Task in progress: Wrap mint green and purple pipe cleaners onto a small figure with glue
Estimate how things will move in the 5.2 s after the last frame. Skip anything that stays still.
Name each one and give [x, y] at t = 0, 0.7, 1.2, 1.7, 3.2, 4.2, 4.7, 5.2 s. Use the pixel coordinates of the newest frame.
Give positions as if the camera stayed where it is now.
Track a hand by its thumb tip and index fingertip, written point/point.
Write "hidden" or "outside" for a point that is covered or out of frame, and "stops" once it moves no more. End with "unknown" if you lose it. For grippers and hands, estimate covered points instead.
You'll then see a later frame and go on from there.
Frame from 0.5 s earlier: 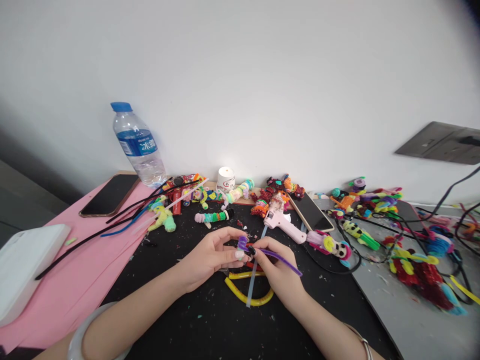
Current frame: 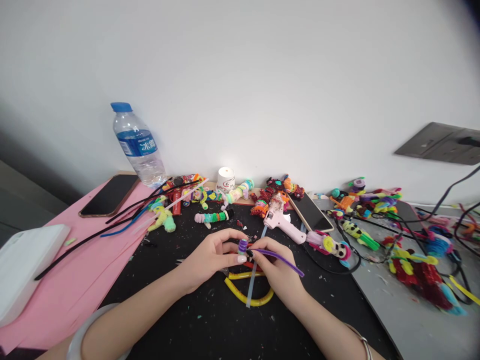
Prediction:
small figure wrapped in mint and purple pipe cleaners: [243, 249] [242, 248] [241, 246] [241, 246] [231, 228] [233, 232] stops
pink hot glue gun: [281, 221] [281, 221] [281, 221] [281, 221] [284, 220] [275, 239] stops
left hand: [247, 258]/[248, 241] [247, 255]/[246, 241] [244, 249]/[247, 238] [238, 245]/[249, 240] [229, 230]/[234, 213] [232, 232]/[236, 216] stops
right hand: [252, 250]/[249, 253] [251, 250]/[250, 258] [251, 250]/[251, 258] [251, 258]/[249, 266] [278, 232]/[277, 223] [265, 250]/[258, 237] [266, 249]/[260, 239] [266, 249]/[260, 240]

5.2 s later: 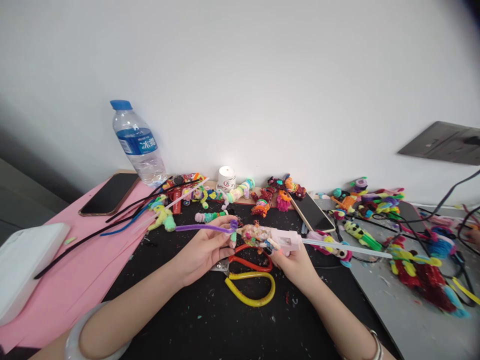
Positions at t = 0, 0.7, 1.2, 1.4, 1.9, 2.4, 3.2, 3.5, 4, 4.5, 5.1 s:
small figure wrapped in mint and purple pipe cleaners: [233, 232] [233, 231] [232, 230] [232, 230] [226, 221] [233, 230] [242, 248] [239, 245] [241, 245] stops
pink hot glue gun: [276, 239] [276, 239] [276, 238] [274, 238] [283, 217] [278, 224] [283, 226] stops
left hand: [233, 233]/[236, 215] [232, 232]/[236, 215] [231, 232]/[234, 213] [229, 232]/[233, 213] [223, 224]/[224, 206] [232, 231]/[235, 219] [242, 255]/[246, 240] [241, 250]/[244, 237] [244, 252]/[243, 234] [244, 253]/[244, 238] [246, 256]/[246, 240]
right hand: [267, 250]/[260, 240] [267, 249]/[261, 241] [267, 249]/[260, 236] [266, 249]/[258, 238] [282, 230]/[278, 219] [283, 237]/[280, 216] [251, 269]/[242, 266] [260, 257]/[252, 257] [261, 249]/[257, 256] stops

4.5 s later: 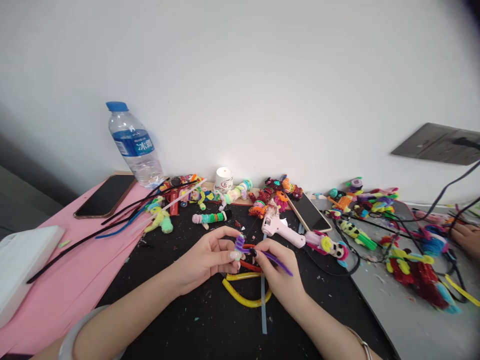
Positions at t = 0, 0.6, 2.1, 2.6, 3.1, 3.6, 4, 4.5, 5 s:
small figure wrapped in mint and purple pipe cleaners: [239, 248] [239, 249] [242, 251] [242, 250] [240, 250] [231, 234] [229, 230] [228, 230] [226, 228]
pink hot glue gun: [280, 226] [280, 226] [280, 226] [280, 226] [280, 226] [276, 223] [276, 224] [275, 222] [272, 220]
left hand: [240, 253]/[241, 239] [242, 257]/[243, 240] [244, 259]/[246, 244] [243, 254]/[247, 244] [236, 248]/[247, 245] [232, 236]/[235, 228] [230, 232]/[232, 221] [230, 231]/[230, 220] [226, 230]/[225, 217]
right hand: [256, 249]/[254, 259] [256, 249]/[254, 258] [254, 252]/[252, 256] [254, 250]/[254, 259] [248, 262]/[247, 271] [275, 235]/[269, 220] [280, 233]/[281, 217] [279, 233]/[280, 216] [272, 238]/[271, 221]

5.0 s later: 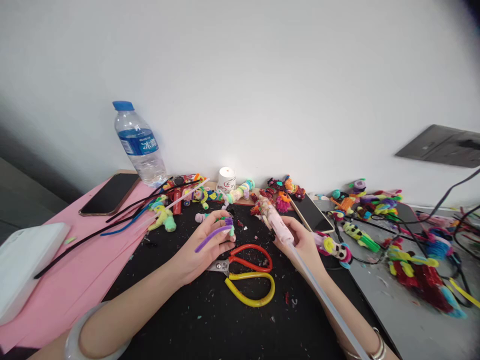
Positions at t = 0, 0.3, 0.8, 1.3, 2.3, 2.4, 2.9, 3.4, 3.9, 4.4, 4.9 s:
small figure wrapped in mint and purple pipe cleaners: [230, 227] [232, 229] [234, 232] [234, 232] [231, 228] [233, 230] [236, 238] [242, 240] [240, 244] [242, 243] [242, 240]
pink hot glue gun: [275, 220] [277, 236] [276, 239] [276, 239] [283, 221] [282, 216] [280, 222] stops
left hand: [230, 229]/[229, 217] [232, 232]/[231, 218] [233, 236]/[234, 221] [233, 237]/[235, 222] [231, 230]/[233, 217] [233, 232]/[234, 219] [238, 238]/[243, 231] [238, 243]/[251, 234] [239, 248]/[249, 233] [234, 244]/[244, 231] [243, 244]/[241, 231]
right hand: [275, 238]/[274, 221] [270, 247]/[262, 231] [266, 249]/[259, 232] [267, 247]/[260, 236] [278, 231]/[274, 224] [281, 228]/[279, 217] [283, 233]/[283, 213] [255, 259]/[247, 256] [254, 260]/[244, 258] [250, 264]/[244, 259] [258, 258]/[251, 253]

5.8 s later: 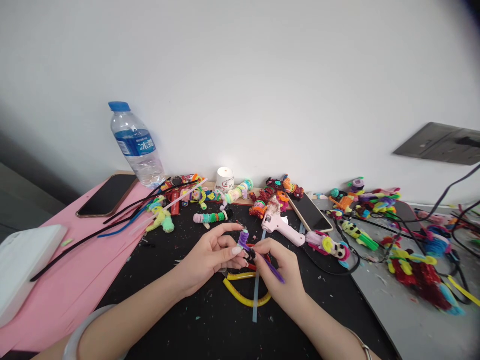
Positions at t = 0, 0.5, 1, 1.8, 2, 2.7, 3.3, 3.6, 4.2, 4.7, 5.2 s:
right hand: [257, 254]/[253, 260] [255, 257]/[253, 264] [254, 255]/[253, 265] [252, 258]/[256, 276] [253, 256]/[258, 274] [255, 252]/[252, 257] [256, 251]/[254, 258] [256, 251]/[251, 250] [253, 255]/[249, 258] [252, 253]/[251, 259] [252, 252]/[249, 256]

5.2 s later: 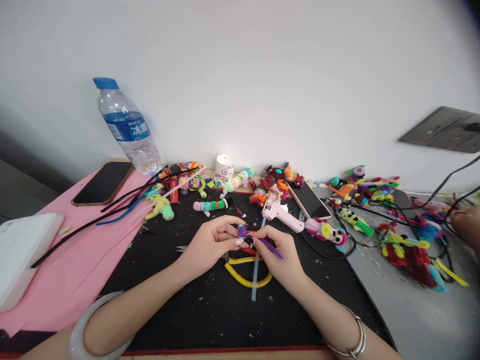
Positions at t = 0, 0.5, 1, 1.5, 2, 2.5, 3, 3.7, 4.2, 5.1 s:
small figure wrapped in mint and purple pipe cleaners: [242, 233] [244, 233] [243, 232] [241, 232] [235, 218] [233, 216] [231, 212] [232, 215] [232, 215] [229, 212]
pink hot glue gun: [280, 212] [280, 212] [280, 212] [280, 212] [279, 210] [279, 205] [281, 215] [273, 223] [272, 223] [273, 219]
left hand: [245, 241]/[245, 226] [246, 240]/[247, 225] [243, 239]/[246, 225] [240, 237]/[246, 227] [235, 221]/[235, 209] [231, 221]/[232, 206] [229, 217]/[229, 202] stops
right hand: [253, 238]/[250, 242] [254, 237]/[251, 239] [254, 240]/[251, 242] [251, 246]/[247, 250] [282, 222]/[284, 204] [284, 220]/[283, 200] [272, 224]/[270, 216] [263, 235]/[258, 226] [263, 236]/[256, 223] [268, 228]/[262, 220]

